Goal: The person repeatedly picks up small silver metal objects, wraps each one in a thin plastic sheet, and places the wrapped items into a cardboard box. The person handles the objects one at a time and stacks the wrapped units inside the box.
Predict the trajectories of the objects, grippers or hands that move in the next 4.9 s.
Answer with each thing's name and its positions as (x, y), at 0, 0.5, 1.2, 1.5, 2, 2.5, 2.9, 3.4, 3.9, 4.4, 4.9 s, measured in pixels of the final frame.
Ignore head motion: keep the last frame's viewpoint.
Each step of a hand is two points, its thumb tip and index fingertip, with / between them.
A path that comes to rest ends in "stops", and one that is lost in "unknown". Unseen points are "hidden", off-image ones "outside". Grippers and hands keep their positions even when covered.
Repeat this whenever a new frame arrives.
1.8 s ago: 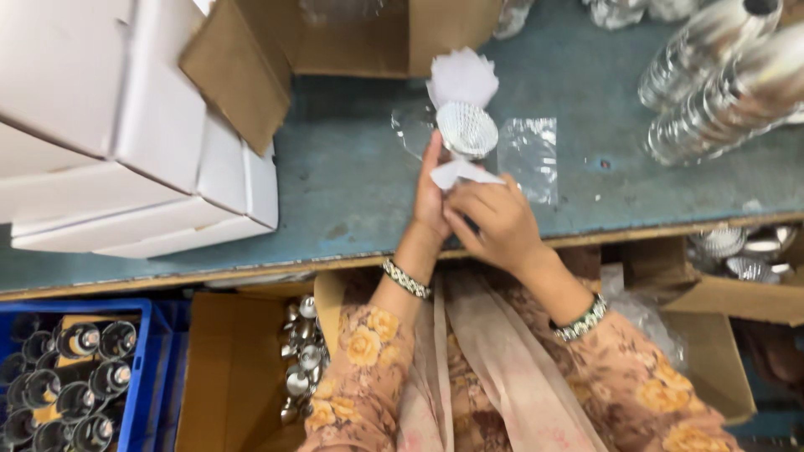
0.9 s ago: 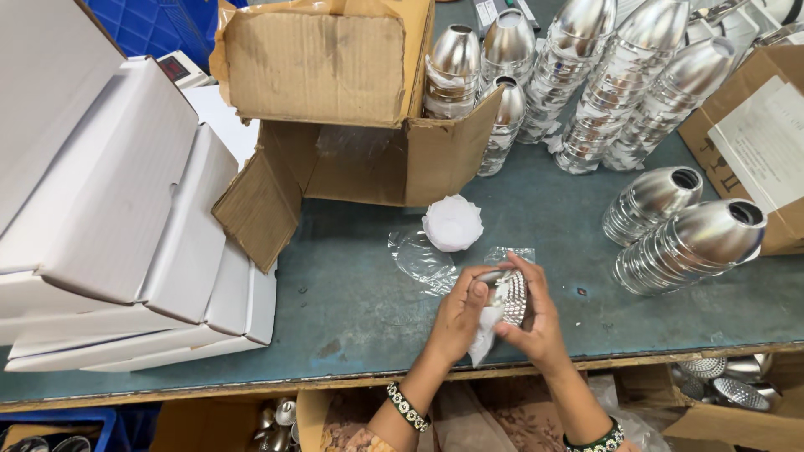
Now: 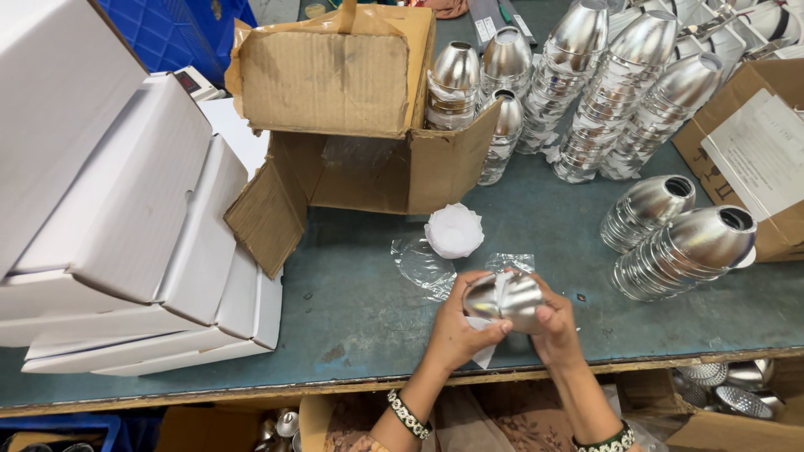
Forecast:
silver reflector cone: (521, 301) (531, 283) (507, 295) (701, 198) (707, 217) (712, 236) stops
silver reflector cone: (482, 298) (460, 285) (445, 282) (457, 286) (465, 287) (474, 291) (446, 272) (460, 282) (533, 324) (653, 175) (654, 180)
white paper liner: (482, 345) (470, 340) (448, 331) (467, 340) (473, 341) (469, 343) (451, 327) (463, 341) (470, 349) (471, 340) (469, 342)
white paper liner: (501, 293) (482, 285) (450, 276) (473, 284) (483, 287) (482, 280) (473, 296) (473, 338) (473, 334) (470, 327) (469, 329)
left hand: (512, 327)/(490, 276) (476, 303)/(468, 265) (442, 292)/(447, 267) (473, 307)/(462, 262) (480, 312)/(470, 267) (475, 312)/(464, 268) (440, 285)/(442, 263) (468, 309)/(448, 262) (499, 334)/(490, 287) (490, 312)/(490, 292) (487, 309)/(489, 291)
right hand: (540, 309)/(509, 276) (547, 297)/(547, 264) (486, 312)/(515, 269) (673, 224)/(748, 182) (629, 196)/(653, 149) (507, 270)/(512, 261) (471, 338)/(481, 335) (501, 315)/(514, 288) (512, 357)/(526, 292) (626, 202)/(671, 146) (623, 196)/(686, 161)

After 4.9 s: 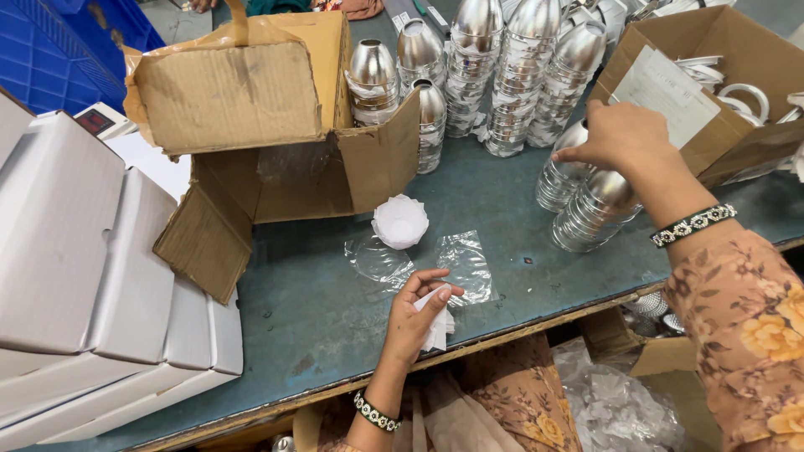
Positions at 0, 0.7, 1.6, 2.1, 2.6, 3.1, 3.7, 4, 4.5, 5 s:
white paper liner: (437, 325) (381, 290) (378, 230) (402, 283) (453, 328) (576, 432) hidden hidden hidden hidden
white paper liner: (435, 313) (375, 279) (382, 227) (406, 280) (453, 324) (576, 429) hidden hidden hidden hidden
pile of white paper liners: (400, 221) (400, 221) (391, 224) (419, 283) (453, 324) (573, 434) hidden hidden hidden hidden
left hand: (448, 290)/(448, 273) (366, 262)/(368, 249) (397, 247)/(403, 223) (418, 286)/(397, 264) (456, 335)/(444, 305) (447, 361)/(434, 318) (422, 314)/(418, 298) (430, 325)/(423, 315) (444, 335)/(439, 322) (445, 324)/(441, 314)
right hand: (551, 160)/(598, 120) (481, 293)/(481, 279) (456, 310)/(469, 274) (450, 325)/(465, 273) (463, 329)/(453, 296) (572, 419)/(565, 390) (570, 349)/(578, 335) (433, 347)/(441, 330) (435, 321)/(441, 303) (419, 355)/(416, 332)

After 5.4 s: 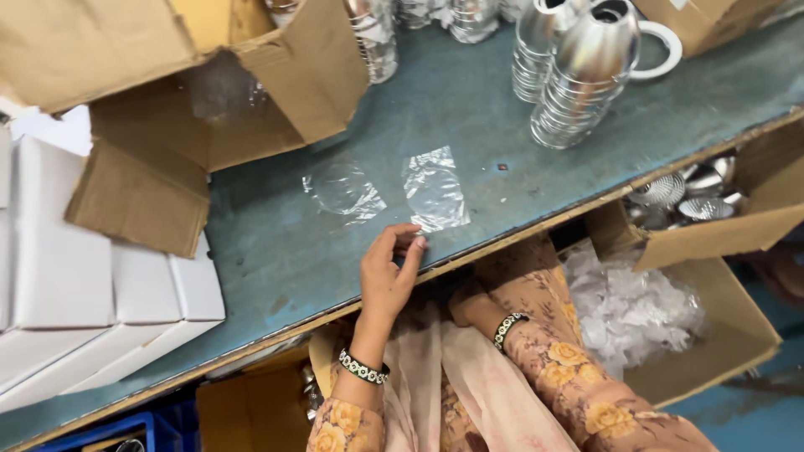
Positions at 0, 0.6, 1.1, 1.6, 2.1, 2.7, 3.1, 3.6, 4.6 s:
clear plastic sheet: (343, 192) (343, 192) (343, 192) (343, 192) (343, 192) (343, 192) (343, 192) (346, 176) (452, 199)
clear plastic sheet: (436, 190) (436, 190) (436, 190) (436, 190) (436, 190) (436, 190) (436, 190) (436, 190) (456, 209)
stack of paper-lined silver cones: (373, 38) (373, 38) (373, 38) (373, 38) (373, 38) (367, 19) (418, 46) (455, 98) (457, 97)
silver reflector cone: hidden hidden hidden hidden hidden outside (423, 11) (464, 61) (466, 60)
left hand: (420, 237)/(415, 227) (429, 250)/(425, 241) (426, 251)/(422, 242) (382, 243)/(383, 235) (396, 239)/(396, 235) (409, 200)/(410, 199) (401, 223)/(400, 222) (378, 194)/(358, 173) (439, 179)/(440, 170)
right hand: (451, 316)/(454, 303) (412, 244)/(421, 220) (414, 254)/(422, 227) (427, 325)/(423, 300) (433, 105)/(438, 75) (347, 70)/outside (394, 88)/(435, 7) (429, 135)/(467, 68) (436, 137)/(474, 82)

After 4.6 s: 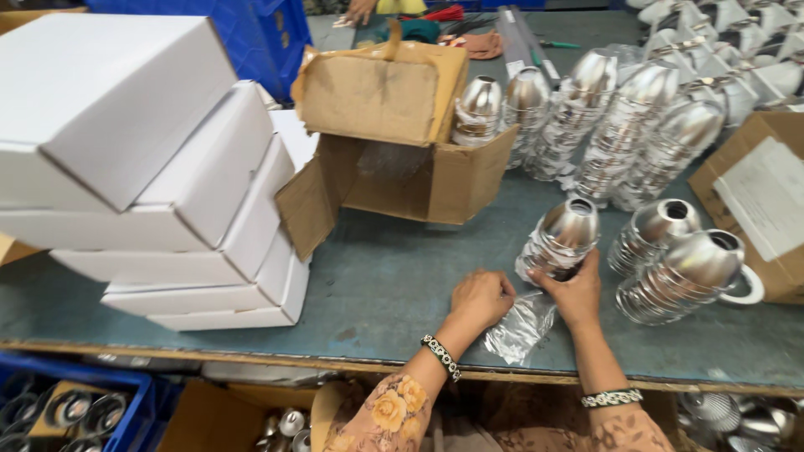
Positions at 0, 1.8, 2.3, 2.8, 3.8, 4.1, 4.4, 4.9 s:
clear plastic sheet: (518, 320) (377, 292) stops
clear plastic sheet: (519, 330) (380, 299) stops
stack of paper-lined silver cones: (559, 242) (457, 300) (460, 302) (462, 301) (462, 301) (460, 305) (451, 310) (458, 303)
silver reflector cone: (574, 220) (458, 289) (461, 291) (463, 289) (543, 287) (536, 283) stops
silver reflector cone: hidden hidden hidden hidden (466, 294) (464, 296) (473, 288) (546, 294)
left hand: (508, 298)/(511, 291) (481, 330)/(440, 268) (483, 334)/(444, 269) (485, 331)/(445, 266) (487, 328)/(451, 264) (482, 327)/(448, 266) (484, 329)/(453, 267) (483, 325)/(443, 267)

